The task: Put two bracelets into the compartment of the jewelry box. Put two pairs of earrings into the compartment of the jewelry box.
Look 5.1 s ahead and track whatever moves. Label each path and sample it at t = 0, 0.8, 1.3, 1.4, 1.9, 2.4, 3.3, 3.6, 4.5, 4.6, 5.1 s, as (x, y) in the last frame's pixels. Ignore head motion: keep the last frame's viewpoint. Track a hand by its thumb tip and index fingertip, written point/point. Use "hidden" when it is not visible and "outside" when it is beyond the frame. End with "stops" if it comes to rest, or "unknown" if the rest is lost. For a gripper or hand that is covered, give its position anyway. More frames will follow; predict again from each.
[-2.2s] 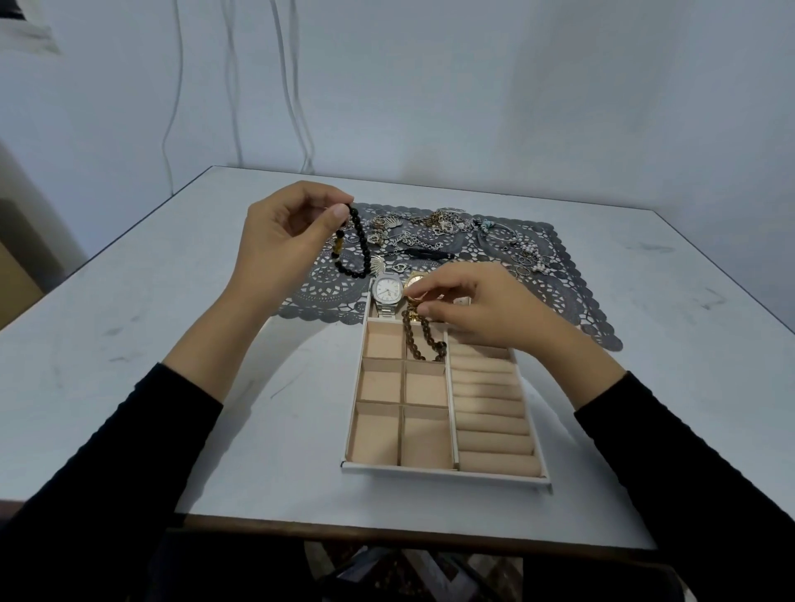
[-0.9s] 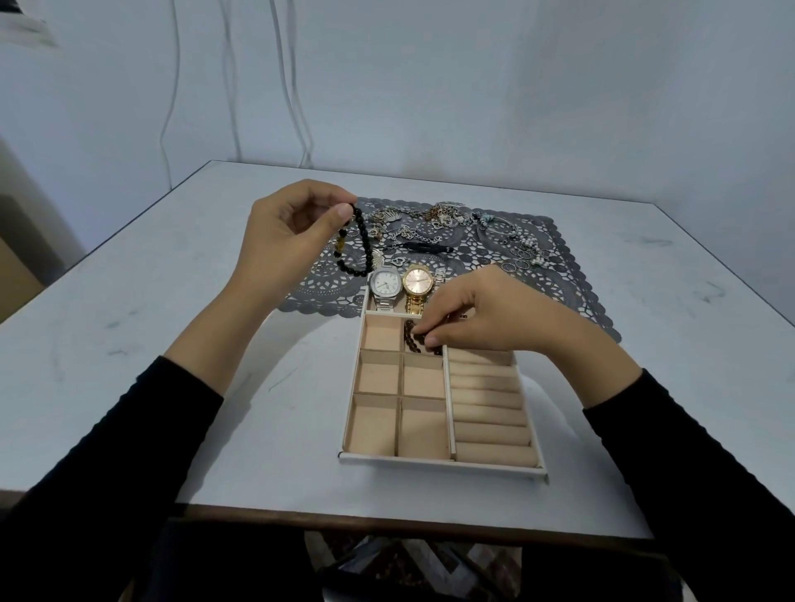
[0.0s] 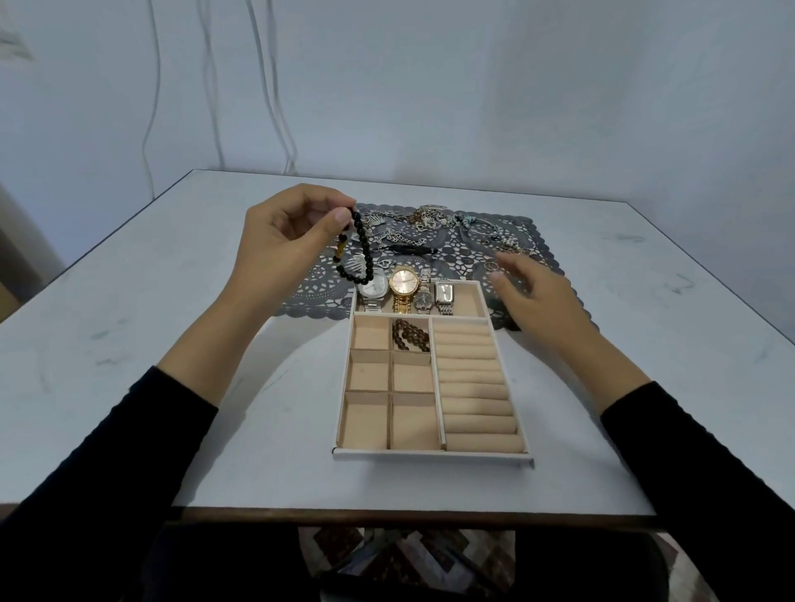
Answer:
black bead bracelet with gold charm: (354, 247) (376, 307) (370, 311) (370, 308) (372, 318) (377, 331) (373, 338) stops
left hand: (347, 216)/(351, 204) (372, 274)/(382, 264) (360, 278)/(367, 270) (358, 273)/(366, 265) (368, 298)/(375, 288) (360, 325)/(375, 318) (382, 330)/(381, 323) (378, 332)/(380, 323) (333, 240)/(344, 233) (337, 240)/(345, 230) (360, 246)/(368, 232)
right hand: (494, 274)/(494, 253) (496, 304)/(499, 300) (494, 304)/(497, 291) (494, 304)/(498, 291) (494, 304)/(498, 287) (496, 302)/(498, 283) (496, 303)/(499, 283) (494, 304)/(497, 295) (506, 270)/(504, 258) (501, 266)/(499, 250) (458, 254)/(452, 242)

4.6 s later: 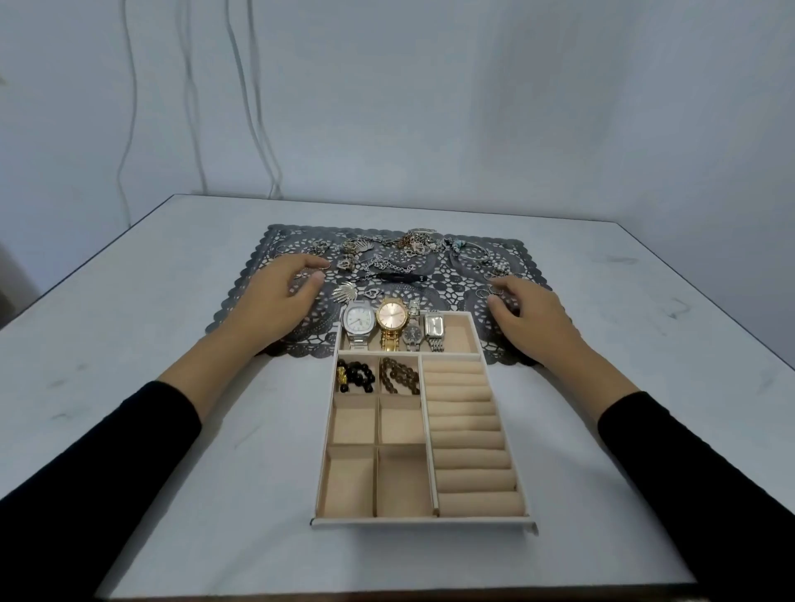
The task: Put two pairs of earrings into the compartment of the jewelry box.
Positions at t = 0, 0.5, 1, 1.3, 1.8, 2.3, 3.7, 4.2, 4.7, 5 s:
silver heart earring: hidden hidden hidden hidden hidden (419, 250) (425, 237) (427, 218) (431, 207) (422, 226)
silver heart earring: hidden hidden hidden hidden hidden (412, 251) (405, 252) (399, 230) (388, 229) (377, 248)
left hand: (320, 271)/(329, 260) (346, 275)/(354, 259) (349, 267)/(358, 255) (355, 260)/(361, 251) (397, 249)/(403, 246) (414, 247)/(410, 247) (404, 250)/(405, 247) (393, 228)/(395, 225) (379, 227)/(380, 224) (372, 248)/(373, 242)
right hand: (492, 294)/(490, 277) (448, 281)/(442, 268) (431, 268)/(423, 259) (442, 259)/(434, 252) (417, 240)/(418, 242) (420, 246)/(420, 249) (430, 234)/(429, 238) (433, 218)/(430, 218) (438, 207)/(435, 206) (426, 231)/(428, 225)

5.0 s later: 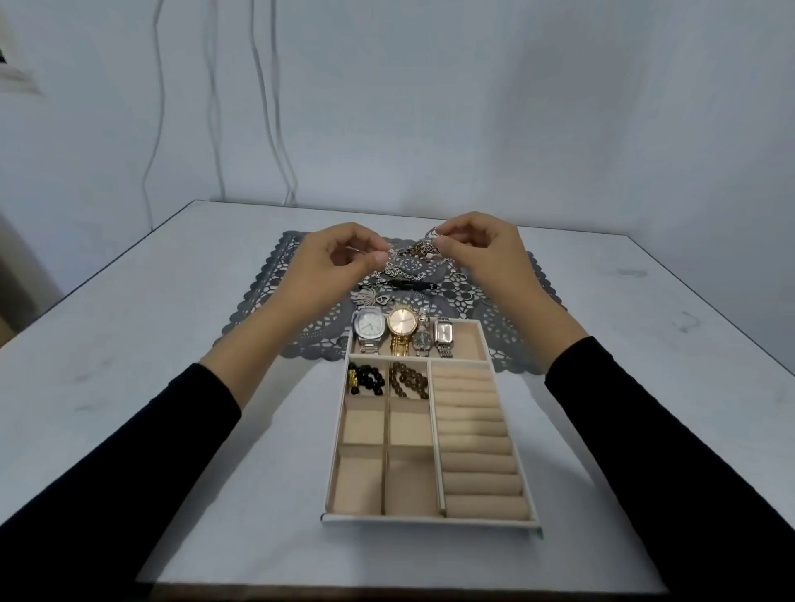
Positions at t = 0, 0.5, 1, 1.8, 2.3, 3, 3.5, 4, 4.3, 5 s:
silver heart earring: (434, 236) (414, 305) (407, 427) stops
silver heart earring: (390, 257) (375, 311) (364, 338) (363, 338) (367, 346) (369, 417) (369, 425) (370, 431) stops
left hand: (385, 257)/(386, 251) (370, 311)/(372, 303) (353, 343)/(356, 334) (351, 343)/(355, 334) (360, 354)/(365, 341) (367, 409)/(379, 411) (370, 416)/(385, 421) (381, 349)/(386, 340) (370, 270)/(379, 267) (388, 256)/(393, 247)
right hand: (438, 241)/(439, 235) (421, 314)/(419, 306) (406, 424)/(399, 417) (406, 403)/(396, 397) (500, 327)/(495, 308) (494, 344)/(492, 343) (493, 345)/(491, 339) (501, 324)/(491, 321) (494, 295)/(486, 288) (438, 261)/(432, 254)

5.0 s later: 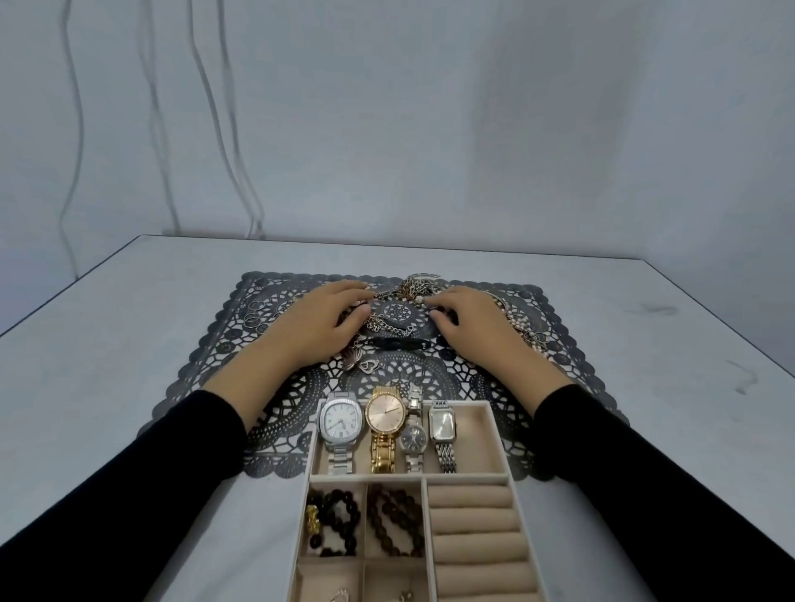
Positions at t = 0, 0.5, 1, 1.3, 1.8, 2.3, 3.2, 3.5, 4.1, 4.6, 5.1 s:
silver pearl earring: hidden (435, 303) (436, 301) (431, 304) (432, 306) (433, 306) (433, 309) (437, 301) (440, 316) (408, 428) outside
silver wing-shaped earring: hidden hidden hidden hidden hidden hidden (376, 309) (368, 304) (326, 324) (291, 387) (297, 422)
left hand: (369, 305)/(375, 290) (349, 302)/(364, 291) (362, 306)/(363, 305) (363, 306)/(367, 305) (362, 303)/(367, 302) (381, 316)/(385, 315) (371, 308)/(384, 304) (363, 296)/(371, 290) (327, 314)/(325, 302) (270, 389)/(268, 370) (273, 430)/(269, 406)
right hand: (431, 309)/(424, 297) (438, 309)/(438, 316) (447, 291)/(444, 297) (444, 297)/(441, 298) (444, 299)/(439, 300) (444, 300)/(440, 301) (445, 301)/(438, 300) (446, 293)/(443, 291) (451, 306)/(449, 304) (414, 415)/(410, 408) (387, 565)/(374, 555)

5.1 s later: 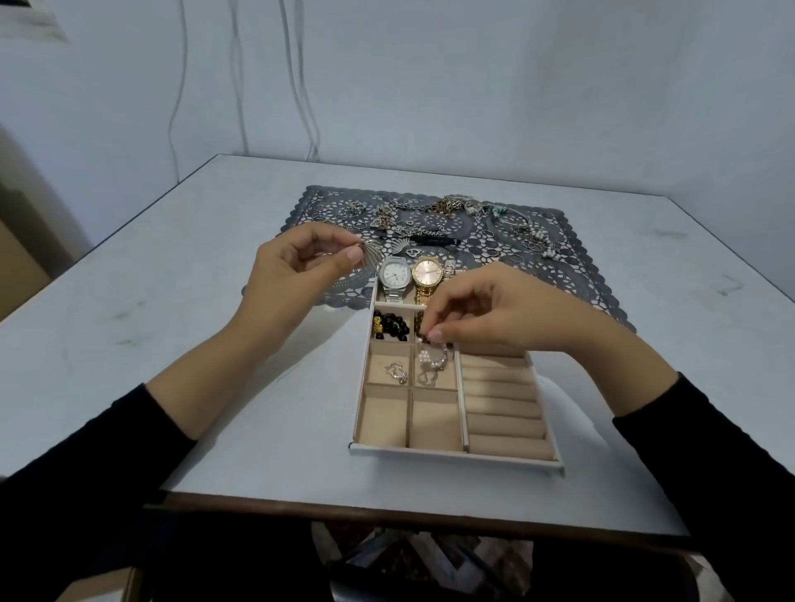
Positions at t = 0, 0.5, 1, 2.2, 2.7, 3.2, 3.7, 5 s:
silver pearl earring: (431, 356) (433, 374) stops
silver wing-shaped earring: (371, 254) (380, 262) (384, 267) (386, 366) stops
left hand: (358, 253)/(356, 238) (366, 261)/(365, 246) (370, 261)/(369, 248) (388, 345)/(402, 348) (391, 358)/(407, 352) (400, 272)/(406, 282) (381, 227)/(387, 215) (384, 222)/(402, 221)
right hand: (430, 336)/(422, 332) (425, 359)/(413, 359) (459, 286)/(444, 275) (515, 297)/(518, 279) (514, 297)/(518, 276) (521, 288)/(518, 279) (511, 247)/(506, 229) (460, 218)/(459, 222)

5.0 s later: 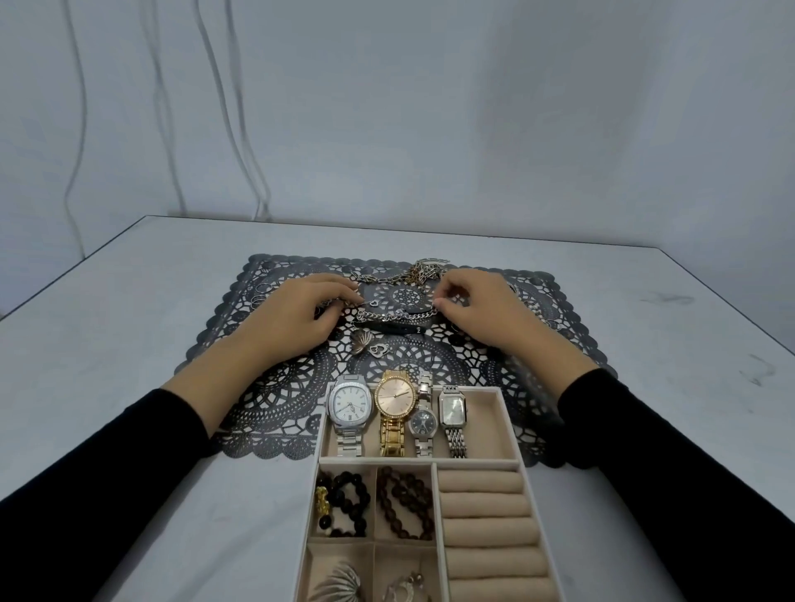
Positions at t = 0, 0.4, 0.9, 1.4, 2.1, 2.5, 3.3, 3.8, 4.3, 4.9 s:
silver wing-shaped earring: (360, 340) (360, 340) (360, 340) (362, 342) (369, 319) (366, 292) (328, 349) (315, 408) (330, 423) (326, 427)
silver chain bracelet with black plate: (400, 315) (406, 317) (416, 315) (444, 301) (452, 270) (469, 266) (506, 387) hidden outside outside
left hand: (341, 305)/(364, 303) (390, 322)/(400, 315) (352, 308)/(365, 302) (366, 337)/(378, 325) (370, 315)/(378, 307) (362, 286)/(366, 277) (315, 355)/(317, 334) (296, 422)/(293, 394) (303, 425)/(302, 409) (305, 430)/(304, 414)
right hand: (435, 298)/(434, 302) (414, 312)/(411, 305) (442, 305)/(440, 305) (448, 280)/(440, 276) (451, 256)/(443, 243) (466, 226)/(463, 218) (493, 200)/(486, 179) (472, 436)/(453, 387) (419, 534)/(405, 494) (406, 552)/(400, 521)

